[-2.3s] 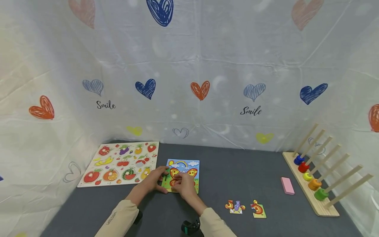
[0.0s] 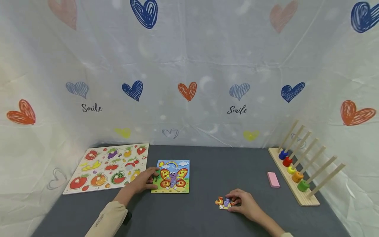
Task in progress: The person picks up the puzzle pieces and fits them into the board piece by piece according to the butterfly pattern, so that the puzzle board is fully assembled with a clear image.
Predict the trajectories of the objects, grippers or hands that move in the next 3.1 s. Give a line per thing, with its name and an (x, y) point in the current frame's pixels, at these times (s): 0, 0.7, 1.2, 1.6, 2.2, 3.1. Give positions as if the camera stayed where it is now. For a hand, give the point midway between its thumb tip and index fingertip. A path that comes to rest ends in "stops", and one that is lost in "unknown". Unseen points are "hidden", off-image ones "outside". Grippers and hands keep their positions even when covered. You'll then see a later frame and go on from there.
puzzle piece with purple butterfly body: (224, 203) (219, 196) (198, 186) (178, 184) (172, 182) (171, 182)
right hand: (224, 204) (220, 195) (200, 184) (181, 182) (170, 182) (170, 182)

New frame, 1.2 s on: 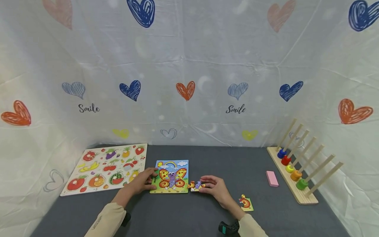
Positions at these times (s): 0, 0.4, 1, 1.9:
puzzle piece with purple butterfly body: (197, 186) (177, 184) (171, 183) (170, 183)
right hand: (199, 184) (180, 182) (169, 182) (169, 182)

